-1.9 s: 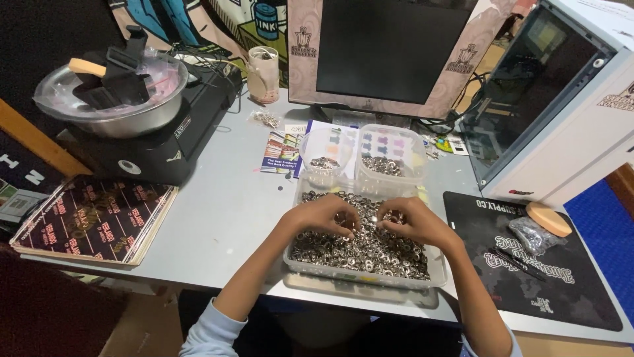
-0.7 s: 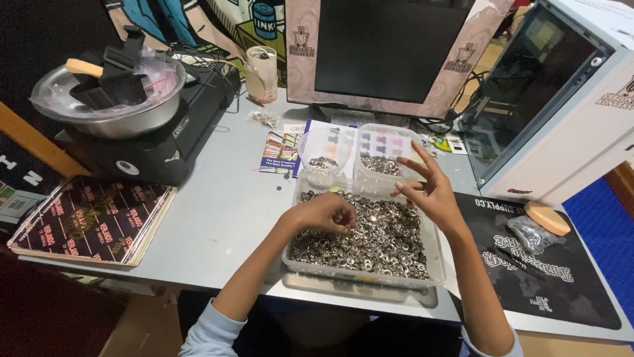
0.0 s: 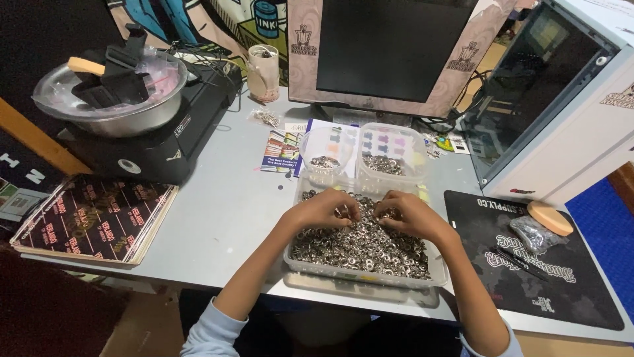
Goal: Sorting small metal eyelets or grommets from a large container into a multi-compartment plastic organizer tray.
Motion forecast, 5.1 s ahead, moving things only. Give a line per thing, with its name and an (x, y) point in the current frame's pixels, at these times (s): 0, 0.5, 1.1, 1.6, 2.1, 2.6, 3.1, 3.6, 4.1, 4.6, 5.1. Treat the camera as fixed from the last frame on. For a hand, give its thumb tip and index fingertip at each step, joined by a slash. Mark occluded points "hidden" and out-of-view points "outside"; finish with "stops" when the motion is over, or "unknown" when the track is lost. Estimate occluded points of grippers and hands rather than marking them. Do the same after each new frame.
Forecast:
small silver metal eyelet: hidden (370, 223) (386, 198) hidden hidden hidden hidden hidden hidden hidden hidden
left hand: (349, 227)/(356, 222) (356, 236)/(363, 229) (347, 220)/(352, 209) (345, 232)/(352, 224) (360, 239)/(365, 233) (352, 226)/(362, 221) (342, 231)/(356, 224) (356, 217)/(363, 210) (361, 213)/(366, 203) (350, 226)/(353, 222) (346, 236)/(354, 231)
right hand: (380, 223)/(373, 216) (371, 223)/(365, 221) (389, 201)/(382, 195) (389, 191)/(384, 182) (385, 211)/(375, 204) (380, 231)/(374, 225) (373, 227)/(368, 221) (368, 232)/(359, 220) (372, 221)/(363, 211) (390, 196)/(388, 167) (375, 231)/(370, 228)

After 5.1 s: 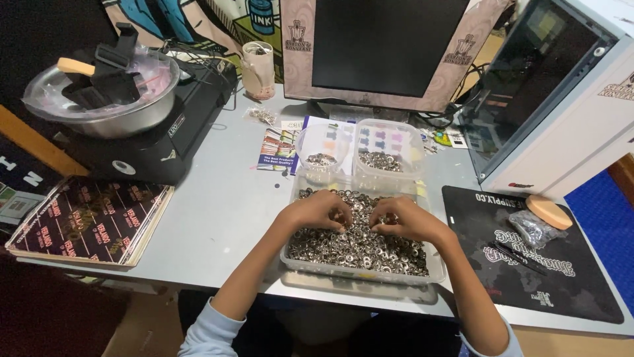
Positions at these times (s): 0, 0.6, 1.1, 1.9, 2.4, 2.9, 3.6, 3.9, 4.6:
small silver metal eyelet: hidden hidden (368, 221) (404, 156) hidden hidden hidden hidden hidden
small silver metal eyelet: hidden hidden hidden hidden hidden hidden (362, 220) (360, 206) hidden
left hand: (343, 234)/(351, 229) (347, 229)/(355, 223) (345, 242)/(350, 234) (346, 245)/(351, 239) (350, 227)/(356, 224) (347, 224)/(356, 220) (359, 223)/(360, 217) (357, 214)/(355, 208) (330, 167)/(335, 158)
right hand: (372, 228)/(367, 225) (365, 240)/(355, 234) (369, 226)/(362, 219) (406, 172)/(409, 153) (366, 237)/(359, 228) (380, 216)/(376, 208) (369, 223)/(362, 217) (368, 218)/(359, 204) (371, 223)/(364, 216)

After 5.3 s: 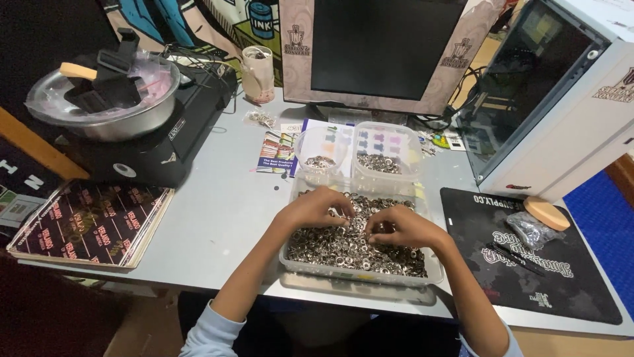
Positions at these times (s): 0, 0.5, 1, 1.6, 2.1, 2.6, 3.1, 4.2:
small silver metal eyelet: hidden (358, 220) (359, 219) (320, 159) (328, 162) (333, 168) (338, 175) (363, 198)
left hand: (348, 226)/(352, 219) (356, 225)/(359, 217) (356, 223)/(356, 216) (323, 162)/(321, 157) (328, 165)/(329, 163) (331, 171)/(334, 167) (335, 177)/(339, 174) (356, 208)/(361, 194)
right hand: (366, 241)/(362, 237) (365, 224)/(359, 215) (365, 227)/(358, 221) (363, 228)/(358, 223) (319, 266)/(300, 248) (383, 250)/(373, 253) (354, 231)/(342, 226) (365, 202)/(377, 197)

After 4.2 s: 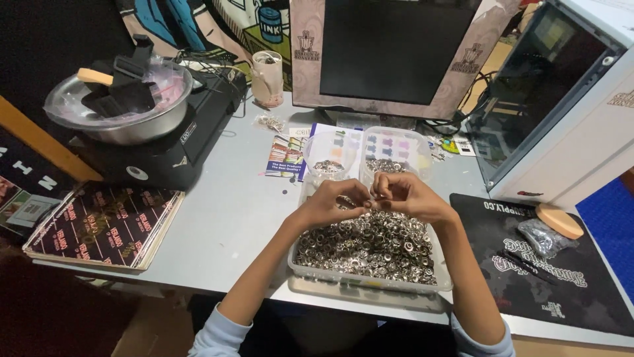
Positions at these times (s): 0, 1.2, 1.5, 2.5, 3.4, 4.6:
left hand: (366, 213)/(371, 199) (350, 229)/(359, 216) (343, 228)/(347, 226) (366, 195)/(363, 193) (348, 243)/(356, 234) (341, 208)/(355, 193)
right hand: (375, 207)/(387, 203) (393, 175)/(387, 167) (377, 211)/(365, 200) (368, 193)/(364, 185) (380, 186)/(383, 155) (354, 216)/(348, 222)

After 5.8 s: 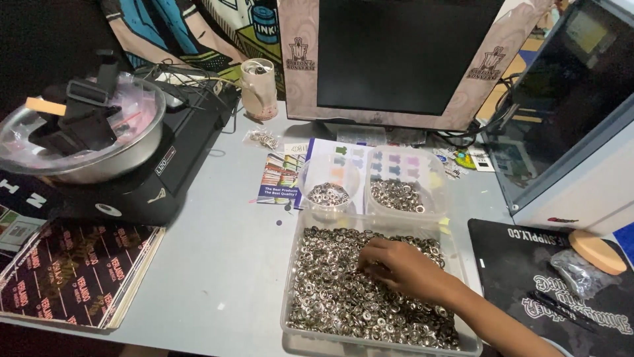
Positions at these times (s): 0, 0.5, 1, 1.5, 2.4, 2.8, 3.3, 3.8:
right hand: (369, 274)/(360, 271) (366, 257)/(361, 254) (371, 268)/(367, 263) (375, 264)/(366, 253) (372, 275)/(366, 267) (379, 262)/(373, 257) (378, 276)/(378, 269) (375, 268)/(372, 263)

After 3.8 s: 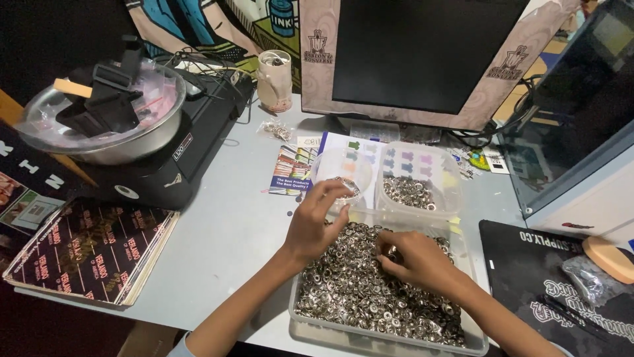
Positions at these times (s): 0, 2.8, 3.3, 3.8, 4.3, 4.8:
right hand: (383, 262)/(380, 257) (369, 227)/(365, 211) (356, 254)/(347, 241) (373, 277)/(366, 266) (372, 255)/(374, 247) (379, 230)/(387, 216)

